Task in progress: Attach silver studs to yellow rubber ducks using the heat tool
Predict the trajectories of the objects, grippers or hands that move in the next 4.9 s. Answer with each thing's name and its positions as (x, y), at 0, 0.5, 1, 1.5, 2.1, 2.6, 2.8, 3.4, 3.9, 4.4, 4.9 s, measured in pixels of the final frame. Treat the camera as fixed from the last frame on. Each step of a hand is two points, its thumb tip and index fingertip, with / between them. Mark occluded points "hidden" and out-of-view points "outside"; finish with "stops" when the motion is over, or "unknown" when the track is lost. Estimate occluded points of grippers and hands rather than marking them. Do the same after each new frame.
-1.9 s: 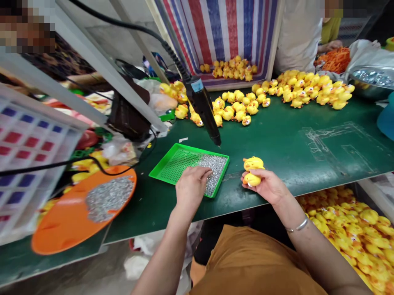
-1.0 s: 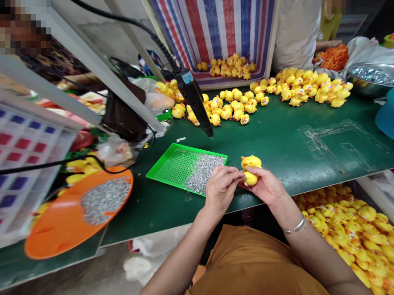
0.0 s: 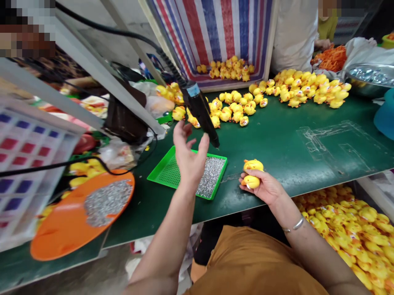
black corded electric tool: (201, 111) (210, 119) (223, 130) (231, 131) (172, 121) (213, 139) (228, 141) (217, 152) (187, 112) (183, 105) (195, 109)
yellow toy duck: (252, 174) (251, 176) (251, 177) (250, 180) (252, 168) (253, 169) (255, 169) (255, 168) (270, 159) hidden hidden
left hand: (211, 137)/(192, 122) (240, 116)/(227, 110) (250, 127)/(240, 124) (262, 130)/(248, 134) (228, 116)/(211, 115) (244, 136)/(230, 133) (254, 139)/(242, 138) (251, 147)/(238, 148) (219, 107)/(208, 110) (200, 104)/(190, 106) (200, 136)/(192, 130)
right hand: (246, 171)/(246, 167) (241, 175)/(243, 174) (240, 176)/(240, 175) (240, 178)/(239, 178) (243, 166)/(246, 164) (245, 168)/(246, 161) (246, 169)/(247, 161) (245, 169)/(246, 164) (262, 160)/(268, 150) (268, 140)/(272, 135) (244, 133)/(249, 127)

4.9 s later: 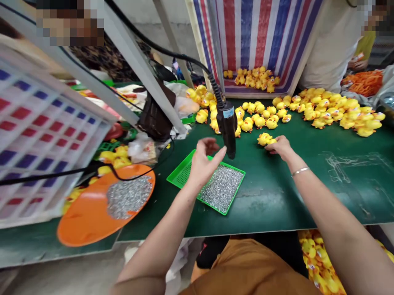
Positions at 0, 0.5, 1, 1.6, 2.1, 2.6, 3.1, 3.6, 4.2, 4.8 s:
yellow toy duck: (267, 140) (283, 191) (278, 210) (271, 201) (268, 203) (270, 205) (271, 205) (268, 209) (263, 216) (262, 216)
left hand: (227, 151)/(219, 142) (230, 183)/(231, 185) (228, 185)/(230, 185) (229, 183)/(230, 181) (251, 200)/(252, 198) (256, 208)/(264, 206) (226, 190)/(227, 190) (226, 190)/(225, 190) (257, 205)/(256, 205) (257, 207)/(254, 202)
right hand: (264, 149)/(269, 142) (278, 186)/(273, 187) (273, 205)/(268, 194) (268, 189)/(262, 184) (265, 189)/(259, 185) (265, 191)/(259, 183) (265, 196)/(262, 183) (261, 200)/(258, 187) (253, 226)/(253, 203) (253, 229)/(253, 205)

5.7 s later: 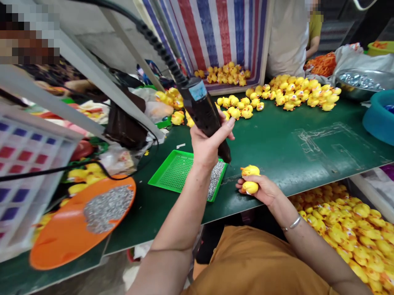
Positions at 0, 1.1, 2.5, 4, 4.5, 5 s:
black corded electric tool: (206, 116) (212, 144) (187, 159) (174, 112) (182, 110) (197, 113)
yellow toy duck: hidden hidden hidden (211, 122) (210, 122) (231, 136)
left hand: (236, 120)/(225, 117) (253, 138)/(235, 141) (235, 153)/(218, 146) (195, 107)/(181, 110) (201, 120)/(190, 117) (192, 130)/(179, 121)

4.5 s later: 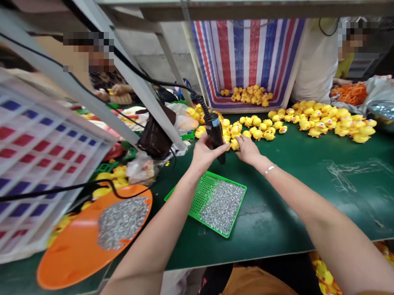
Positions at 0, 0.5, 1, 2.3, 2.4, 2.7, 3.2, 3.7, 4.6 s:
black corded electric tool: (215, 135) (233, 144) stops
yellow toy duck: (235, 144) (256, 163) (281, 217) (280, 226) (282, 229) (283, 232) (281, 234) (279, 239) (277, 239)
left hand: (231, 145)/(219, 139) (223, 157)/(211, 147) (277, 227)/(271, 205) (257, 222)/(257, 222) (265, 230)/(268, 232) (268, 232)/(270, 234) (234, 210)/(233, 208) (226, 207)/(228, 206) (225, 206)/(227, 204)
right hand: (239, 153)/(235, 140) (256, 170)/(259, 157) (284, 214)/(272, 202) (265, 212)/(265, 206) (266, 214)/(266, 206) (266, 217)/(266, 211) (265, 218)/(263, 214) (263, 225)/(262, 220) (261, 225)/(261, 221)

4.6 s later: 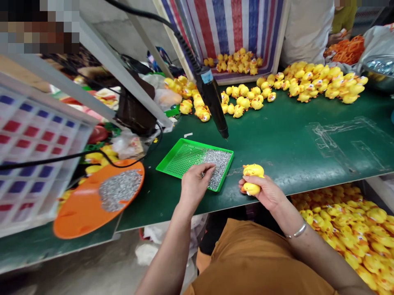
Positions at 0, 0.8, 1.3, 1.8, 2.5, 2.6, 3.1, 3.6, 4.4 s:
black corded electric tool: (212, 101) (212, 101) (212, 101) (211, 101) (223, 117) (222, 119) (227, 124) (226, 118) (220, 123)
yellow toy duck: (252, 179) (247, 184) (247, 184) (253, 181) (261, 166) (262, 166) (258, 168) (257, 167) (257, 162)
left hand: (213, 168)/(215, 167) (239, 181)/(246, 177) (240, 183)/(249, 177) (221, 118)/(207, 102) (252, 103)/(244, 98) (253, 104)/(244, 100) (259, 111)/(248, 109) (260, 104)/(246, 107) (259, 109)/(240, 112)
right hand: (243, 177)/(245, 176) (239, 196)/(236, 183) (238, 196)/(236, 185) (244, 178)/(243, 177) (251, 164)/(253, 163) (251, 165)/(252, 164) (248, 165)/(250, 165) (246, 165)/(245, 166) (245, 161)/(246, 161)

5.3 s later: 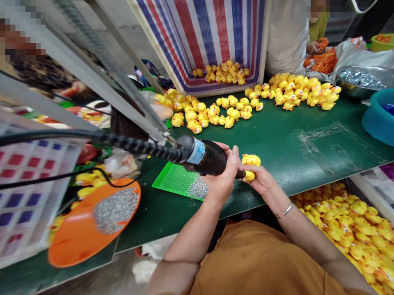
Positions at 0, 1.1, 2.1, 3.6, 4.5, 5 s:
black corded electric tool: (208, 157) (184, 118) (195, 121) stops
yellow toy duck: (229, 122) (229, 122) (237, 130) (251, 172) (247, 175) (248, 174)
left hand: (239, 148)/(227, 149) (202, 112)/(189, 116) (200, 132)/(177, 118) (211, 178)/(212, 179) (234, 180)/(231, 179) (208, 179)/(209, 181)

